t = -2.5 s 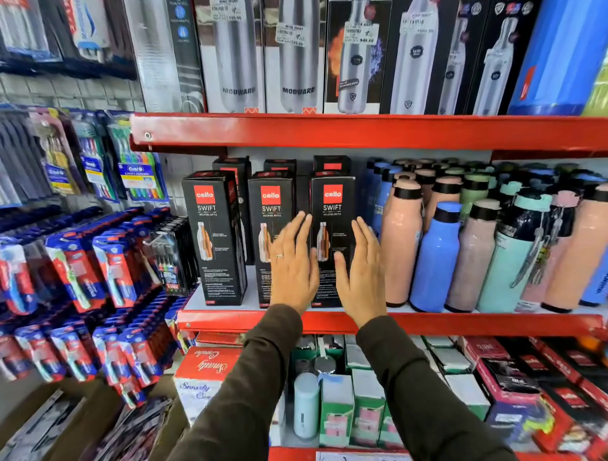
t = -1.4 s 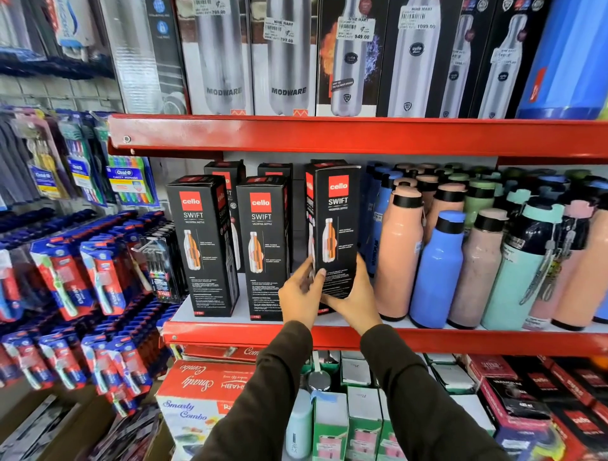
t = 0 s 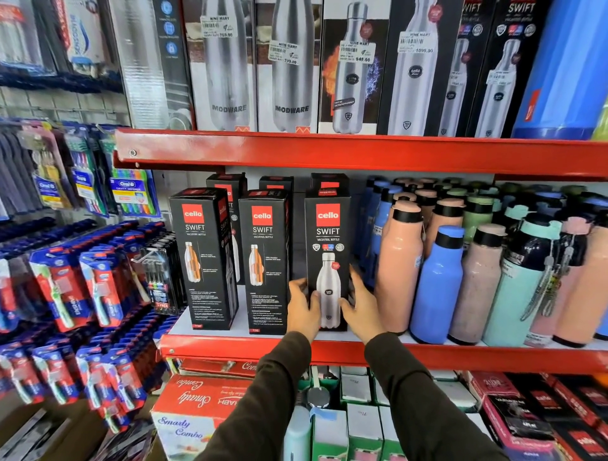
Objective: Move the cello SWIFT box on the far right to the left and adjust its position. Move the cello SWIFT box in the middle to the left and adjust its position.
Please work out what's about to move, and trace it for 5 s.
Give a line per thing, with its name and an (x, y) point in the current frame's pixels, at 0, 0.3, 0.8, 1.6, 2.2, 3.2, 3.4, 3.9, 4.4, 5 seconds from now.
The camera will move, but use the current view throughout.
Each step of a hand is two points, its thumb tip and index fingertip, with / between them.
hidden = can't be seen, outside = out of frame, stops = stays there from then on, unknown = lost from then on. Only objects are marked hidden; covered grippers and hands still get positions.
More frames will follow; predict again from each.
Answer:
black cello SWIFT bottle box: (265, 263) (265, 263) (265, 263) (265, 263) (260, 250) (258, 254) (257, 256) (268, 259) stops
left hand: (315, 292)/(308, 282) (317, 293)/(311, 281) (317, 297)/(310, 283) (254, 290)/(238, 269) (249, 287)/(245, 271) (246, 287)/(240, 273) (247, 289)/(240, 276) (253, 292)/(247, 278) (251, 299)/(245, 280) (191, 293)/(176, 272)
right hand: (344, 302)/(349, 266) (346, 303)/(351, 266) (346, 302)/(353, 280) (285, 298)/(293, 275) (250, 311)/(282, 268) (266, 296)/(284, 261) (272, 298)/(283, 266) (278, 301)/(287, 273) (282, 303)/(287, 292) (221, 302)/(230, 281)

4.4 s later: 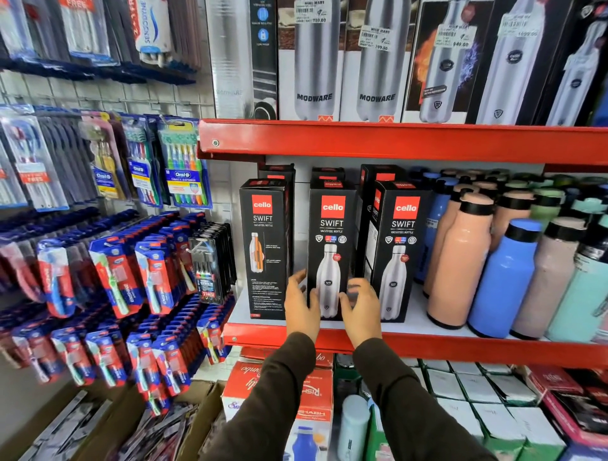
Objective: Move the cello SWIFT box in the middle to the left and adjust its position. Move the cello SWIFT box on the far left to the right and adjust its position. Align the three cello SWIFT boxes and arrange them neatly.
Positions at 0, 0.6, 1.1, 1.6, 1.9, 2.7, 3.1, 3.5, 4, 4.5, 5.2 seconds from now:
black cello SWIFT bottle box: (265, 250) (265, 250) (264, 243) (264, 235) (257, 241) (265, 246) (266, 246) (265, 249) (260, 253) stops
left hand: (314, 290)/(308, 271) (255, 283)/(239, 263) (250, 273)/(247, 260) (245, 263)/(242, 255) (240, 273)/(245, 256) (252, 278)/(246, 265) (251, 277)/(247, 264) (246, 278)/(247, 267) (241, 289)/(240, 278) (265, 290)/(263, 273) (315, 283)/(308, 270)
right hand: (343, 295)/(347, 284) (287, 292)/(292, 272) (261, 299)/(282, 265) (242, 286)/(282, 254) (243, 297)/(274, 259) (276, 290)/(284, 257) (277, 291)/(285, 258) (281, 283)/(287, 265) (277, 295)/(284, 275) (327, 290)/(337, 269) (342, 285)/(349, 273)

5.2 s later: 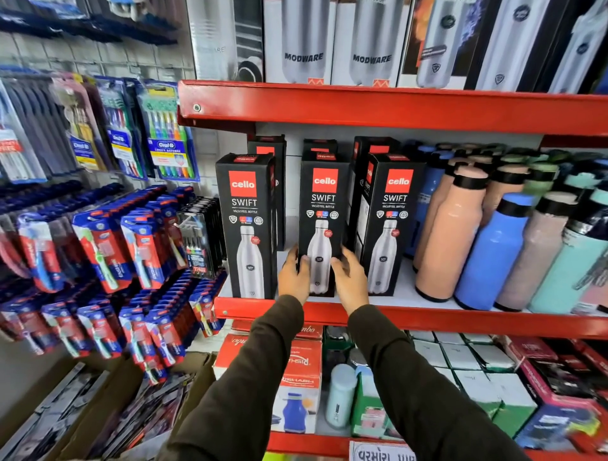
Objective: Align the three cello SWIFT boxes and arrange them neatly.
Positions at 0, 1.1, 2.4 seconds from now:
left hand: (305, 257)/(298, 245) (338, 277)/(330, 257) (372, 268)/(361, 253)
right hand: (332, 260)/(339, 248) (387, 269)/(396, 254) (403, 270)/(406, 258)

